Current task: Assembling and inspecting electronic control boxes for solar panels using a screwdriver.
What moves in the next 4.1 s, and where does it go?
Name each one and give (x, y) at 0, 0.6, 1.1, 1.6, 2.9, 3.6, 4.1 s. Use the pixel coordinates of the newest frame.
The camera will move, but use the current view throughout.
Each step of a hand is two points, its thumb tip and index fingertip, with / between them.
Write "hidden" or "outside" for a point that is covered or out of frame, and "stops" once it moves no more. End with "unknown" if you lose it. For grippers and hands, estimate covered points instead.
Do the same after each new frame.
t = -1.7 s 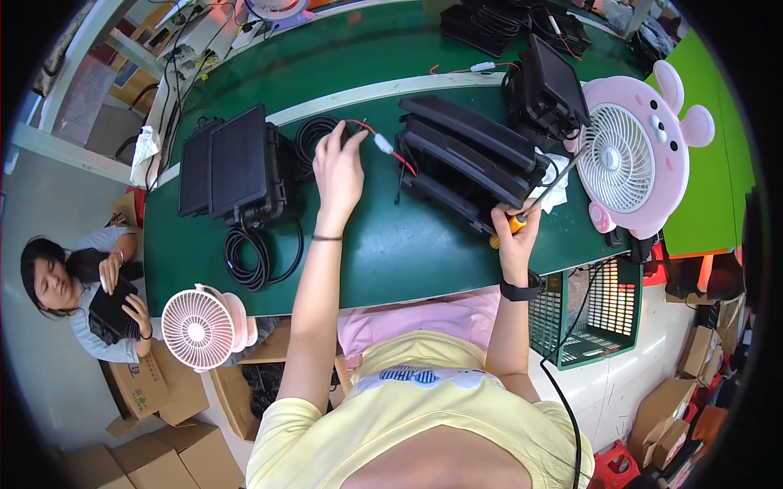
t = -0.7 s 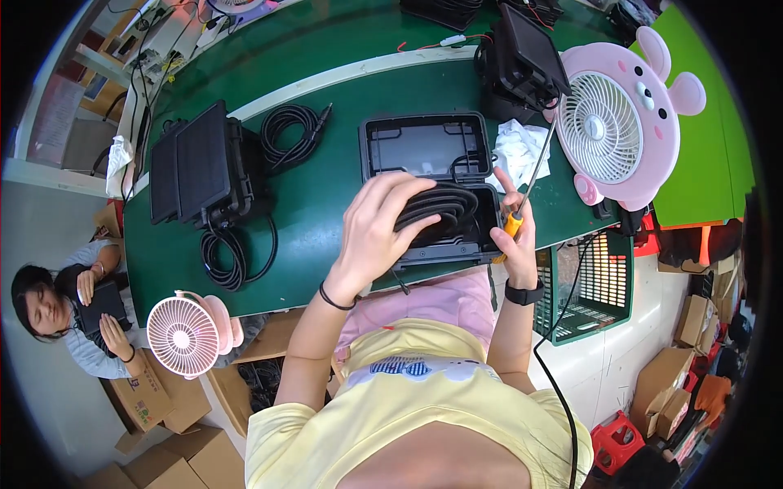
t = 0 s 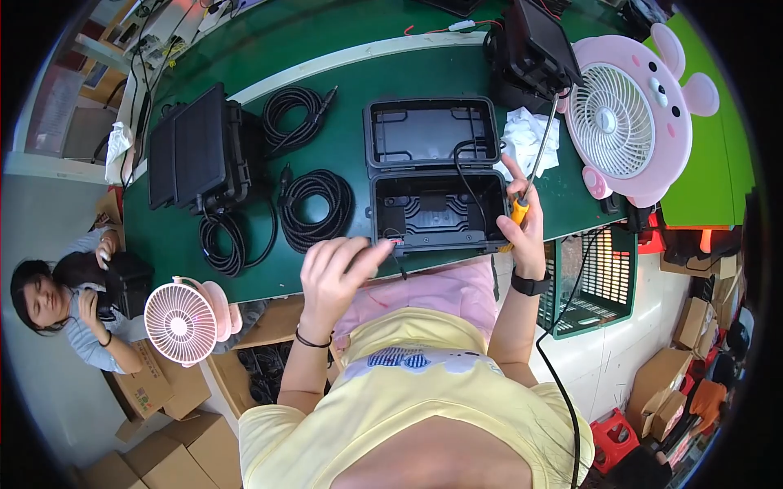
orange-handled screwdriver: (524, 196) (523, 197) (522, 200) (522, 200) (560, 155) (547, 155) (521, 179)
black solar control box: (436, 183) (437, 181) (435, 180) (435, 182) (437, 154) (430, 160) (419, 165)
red wire with white connector: (389, 243) (333, 247) (350, 194) (421, 199) (443, 185) hidden hidden
left hand: (367, 260)/(388, 242) (390, 216)/(388, 194) (336, 197)/(353, 151) (408, 206)/(419, 186) (440, 227)/(462, 189) (403, 215)/(392, 185) (397, 198)/(344, 175)
right hand: (497, 220)/(508, 190) (495, 221)/(506, 191) (496, 220)/(504, 190) (497, 222)/(505, 193) (511, 146)/(541, 157) (497, 151)/(525, 160) (460, 202)/(500, 182)

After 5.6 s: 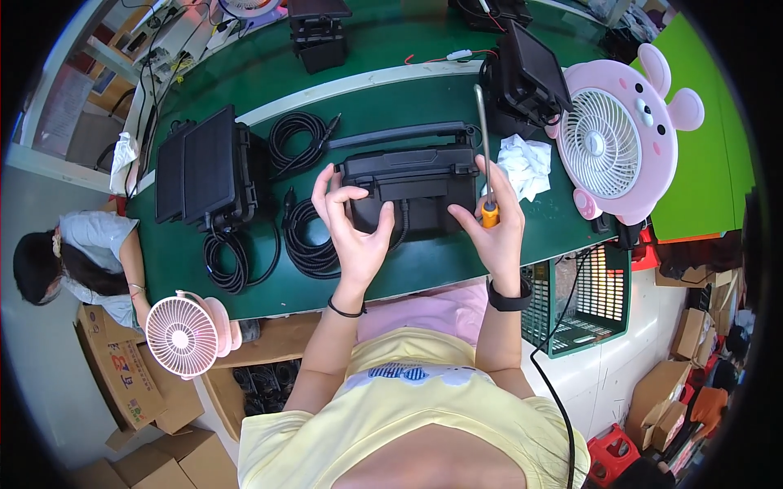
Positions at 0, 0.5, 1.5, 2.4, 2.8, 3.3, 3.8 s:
orange-handled screwdriver: (489, 197) (461, 190) (465, 182) (493, 180) (475, 200) (453, 209) (456, 215)
black solar control box: (410, 183) (404, 168) (406, 166) (403, 152) (394, 135) stops
left hand: (389, 206)/(361, 190) (384, 186)/(360, 162) (386, 181)/(372, 155) (421, 151)/(418, 118) (382, 102)/(381, 99) (370, 102)/(375, 104) (374, 103)/(374, 105)
right hand: (453, 208)/(475, 169) (450, 193)/(456, 162) (463, 159)/(455, 151) (473, 172)/(472, 162) (474, 220)/(485, 196) (466, 236)/(463, 215) (464, 236)/(466, 209)

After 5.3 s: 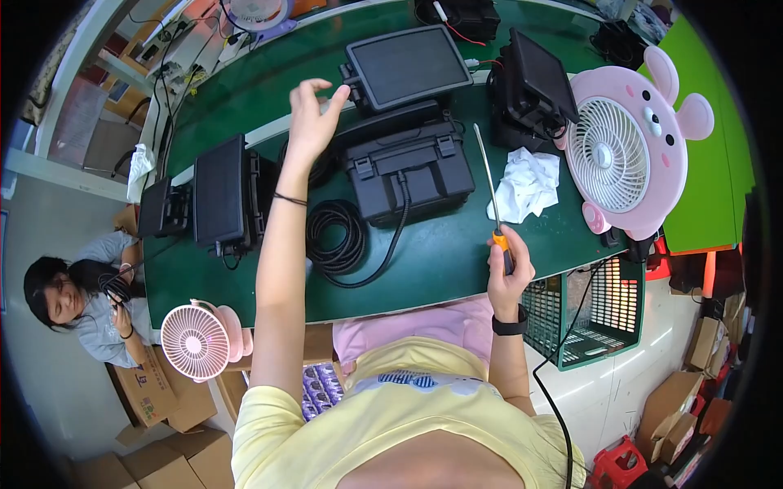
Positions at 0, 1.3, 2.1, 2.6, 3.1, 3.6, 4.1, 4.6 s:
orange-handled screwdriver: (498, 224) (473, 291) (520, 175) (552, 214) (549, 218) (547, 218) (546, 220) (540, 220)
black solar control box: (406, 165) (412, 176) (406, 223) (443, 235) (443, 236) (437, 237) (431, 240) (424, 239)
black solar control box: (232, 193) (232, 193) (232, 193) (232, 193) (228, 189) (172, 203) (163, 228) (163, 228)
coiled black cable: (335, 236) (335, 236) (335, 236) (335, 236) (335, 236) (335, 236) (335, 236) (259, 246)
coiled black cable: (306, 159) (306, 159) (306, 159) (306, 159) (306, 159) (248, 216) (194, 246) (194, 246)
left hand: (347, 86)/(333, 86) (378, 178)/(365, 144) (382, 265)/(353, 246) (354, 264)/(339, 264) (271, 215)/(209, 229) (207, 202)/(165, 242) (291, 252)/(272, 244) (282, 286)/(247, 256)
right hand: (496, 244)/(503, 227) (485, 310)/(487, 278) (475, 192)/(496, 185) (510, 222)/(532, 224) (507, 228)/(527, 227) (504, 224)/(524, 226) (502, 226)/(520, 229) (498, 225)/(514, 227)

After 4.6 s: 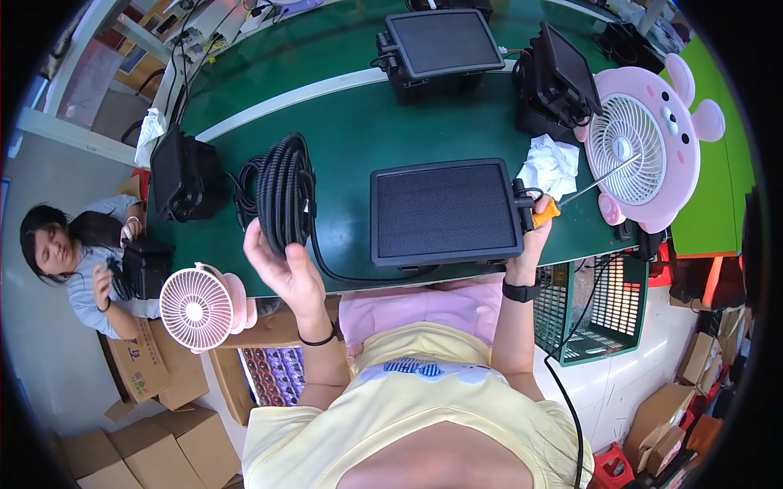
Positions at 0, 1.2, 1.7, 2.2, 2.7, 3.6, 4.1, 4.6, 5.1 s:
orange-handled screwdriver: (560, 204) (522, 188) (506, 191) (511, 193) (511, 189) (519, 195) (544, 207) (526, 217) (498, 184)
black solar control box: (445, 214) (299, 154) (233, 136) stops
black solar control box: (440, 53) (440, 53) (440, 53) (440, 53) (440, 53) (402, 123) (446, 164) (421, 233) (392, 189)
coiled black cable: (285, 196) (296, 141) (221, 125) stops
left hand: (301, 246)/(263, 215) (338, 198)/(259, 187) (269, 160)/(208, 176) (253, 191)/(218, 195) (384, 126)/(325, 72) (417, 193)/(350, 164) (389, 182)/(401, 140) (371, 240)/(390, 234) (330, 138)/(323, 100)
right hand: (520, 205)/(534, 209) (490, 189)/(499, 196) (477, 195)/(485, 205) (478, 194)/(487, 202) (478, 192)/(485, 199) (485, 196)/(493, 199) (514, 209)/(520, 205) (496, 233)/(502, 218) (456, 208)/(476, 199)

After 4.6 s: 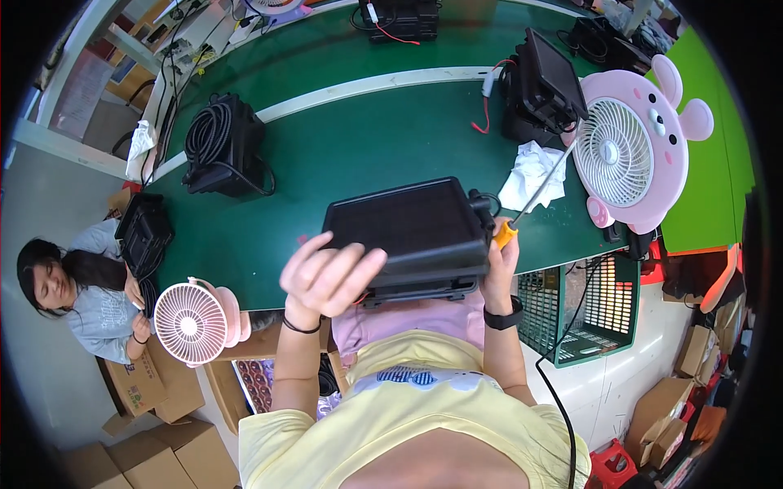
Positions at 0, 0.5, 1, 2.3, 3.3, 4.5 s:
orange-handled screwdriver: (515, 221) (486, 190) (502, 222) (500, 213) (458, 116) (506, 171)
black solar control box: (410, 242) (380, 199) (396, 213) (391, 213) (393, 215) (390, 196)
coiled black cable: hidden (396, 219) (397, 210) (280, 226) stops
red wire with white connector: hidden (333, 277) (333, 277) (345, 221) (400, 251) (396, 212)
left hand: (361, 250)/(380, 245) (317, 150)/(310, 112) (351, 217)/(359, 181) (353, 237)/(352, 209) (427, 291)/(455, 255) (375, 254)/(364, 224)
right hand: (485, 238)/(492, 223) (445, 215)/(465, 206) (457, 237)/(479, 233) (454, 231)/(476, 229) (437, 143)/(454, 144) (454, 183)/(478, 191)

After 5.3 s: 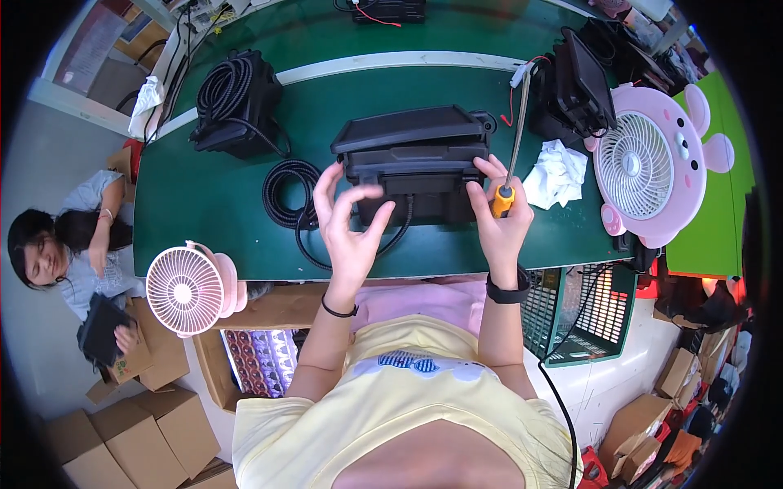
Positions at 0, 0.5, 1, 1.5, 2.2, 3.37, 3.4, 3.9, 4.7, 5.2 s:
orange-handled screwdriver: (508, 182) (517, 201) (515, 165) (494, 121) (508, 130) (456, 197) (457, 197) (441, 198) (432, 208) (449, 255)
black solar control box: (414, 165) (414, 163) (412, 158) (411, 139) (414, 130) (408, 115) (408, 115) (403, 114) (399, 114) (398, 126)
left hand: (392, 208)/(365, 180) (395, 194)/(366, 177) (395, 186)/(366, 165) (369, 137)/(344, 110) (430, 132)/(441, 95) (374, 91)/(370, 68) (373, 91)/(370, 68) (363, 93)/(363, 71) (350, 108)/(370, 96) (335, 127)/(342, 111)
right hand: (470, 183)/(487, 190) (481, 191)/(494, 202) (471, 174)/(491, 185) (459, 135)/(477, 120) (489, 141)/(494, 134) (463, 221)/(465, 200) (463, 220)/(464, 199) (451, 228)/(449, 202) (440, 239)/(442, 209) (456, 275)/(458, 237)

